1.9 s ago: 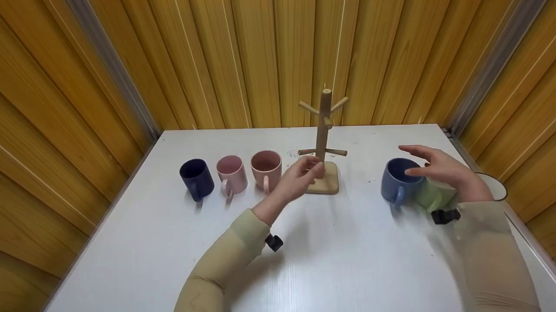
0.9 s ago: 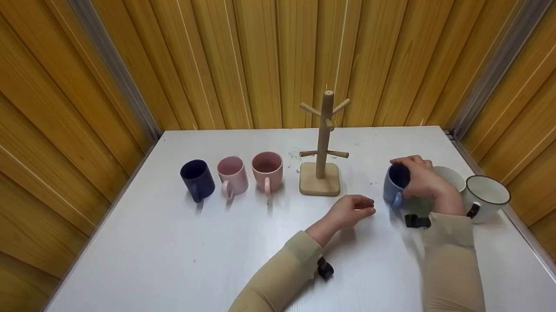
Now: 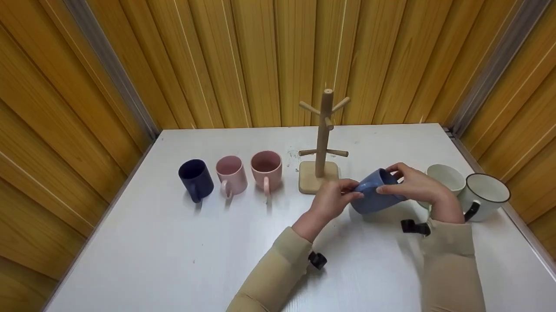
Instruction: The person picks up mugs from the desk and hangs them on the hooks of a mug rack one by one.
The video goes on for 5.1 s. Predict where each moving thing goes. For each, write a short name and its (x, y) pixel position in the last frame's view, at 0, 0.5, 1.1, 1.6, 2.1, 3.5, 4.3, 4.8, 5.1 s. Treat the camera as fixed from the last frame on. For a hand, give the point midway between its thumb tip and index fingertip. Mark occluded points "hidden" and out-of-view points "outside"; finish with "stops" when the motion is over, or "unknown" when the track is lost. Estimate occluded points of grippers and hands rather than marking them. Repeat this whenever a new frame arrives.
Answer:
blue mug: (376, 192) (351, 190) (325, 180) (312, 174) (314, 174) (316, 175) (311, 172) (307, 167) (310, 166)
left hand: (368, 194) (346, 175) (312, 168) (298, 171) (303, 170) (311, 162) (305, 154) (306, 148) (308, 148)
right hand: (387, 182) (366, 185) (338, 181) (328, 172) (327, 172) (352, 158) (344, 168) (331, 173) (331, 173)

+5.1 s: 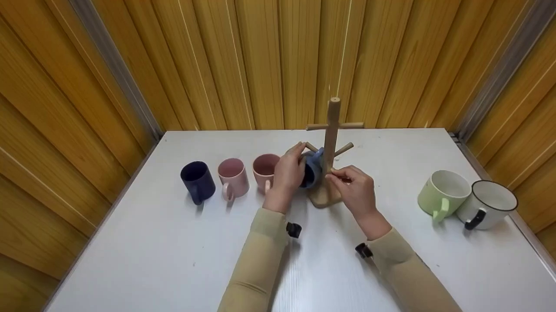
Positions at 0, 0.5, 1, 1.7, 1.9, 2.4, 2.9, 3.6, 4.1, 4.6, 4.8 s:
blue mug: (312, 171) (301, 163) stops
light green ribbed mug: (444, 193) (444, 193) (444, 193) (444, 193) (444, 193) (430, 196) (410, 193) (362, 194) (346, 192) (337, 190) (334, 190)
left hand: (311, 152) (335, 171) (335, 171) (335, 172) (336, 172) (335, 172) (335, 172) (353, 204) (338, 200) (330, 200) (326, 199)
right hand: (333, 178) (335, 178) (370, 175) (456, 185) (451, 186) (444, 190) (422, 188) (381, 185) (363, 184) (353, 183) (351, 182)

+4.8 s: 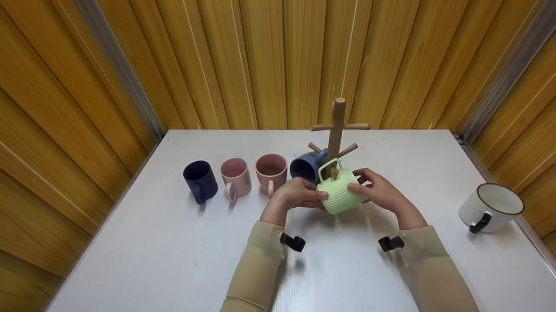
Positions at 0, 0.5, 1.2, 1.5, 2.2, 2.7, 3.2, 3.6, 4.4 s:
light green ribbed mug: (340, 192) (336, 191) (335, 192) (337, 191) (331, 192) (326, 192) (319, 185) (315, 179) (312, 164)
left hand: (329, 200) (324, 200) (335, 177) (342, 175) (336, 176) (331, 174) (313, 166) (310, 160) (331, 167)
right hand: (354, 183) (350, 184) (344, 187) (343, 187) (362, 165) (368, 165) (360, 177) (350, 182) (340, 186)

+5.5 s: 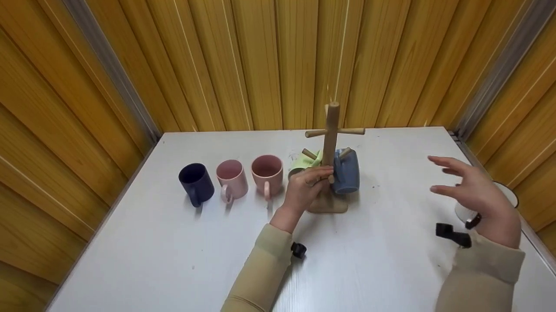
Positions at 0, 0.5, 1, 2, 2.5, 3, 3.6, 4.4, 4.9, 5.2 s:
white mug with black handle: (473, 211) (473, 211) (452, 203) (409, 189) (358, 185) (344, 182) (336, 199) (331, 198) stops
left hand: (337, 178) (336, 178) (337, 178) (336, 179) (340, 189) (336, 186) (323, 211) (320, 207) (317, 205) (295, 188)
right hand: (434, 176) (499, 195) unknown

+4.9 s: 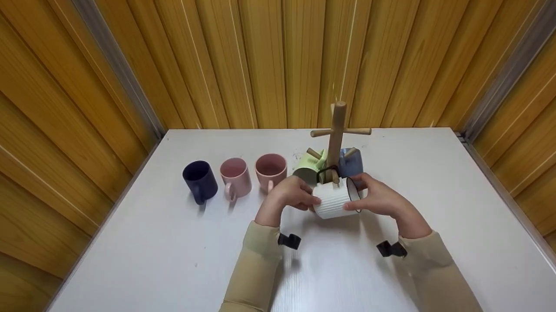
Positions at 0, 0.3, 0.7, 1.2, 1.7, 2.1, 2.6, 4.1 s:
wide pink mug: (271, 172) (271, 172) (271, 172) (271, 172) (271, 169) (266, 165) (289, 176) (314, 171)
left hand: (321, 205) (299, 187) (275, 193) (271, 190) (266, 169) (260, 167) (276, 176) (300, 165)
right hand: (352, 196) (353, 195) (353, 195) (353, 194) (353, 194) (354, 194) (347, 183) (337, 179)

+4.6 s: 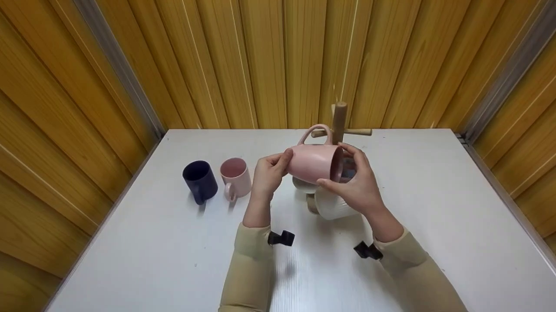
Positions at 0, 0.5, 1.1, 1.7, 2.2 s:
wide pink mug: (315, 163) (323, 162) (330, 164) (330, 166) (315, 157)
wooden mug rack: (338, 137) (338, 137) (338, 137) (338, 142) (333, 151)
left hand: (299, 156) (305, 155) (321, 149) (321, 148) (310, 134)
right hand: (334, 165) (335, 164) (342, 161) (368, 141) (358, 150)

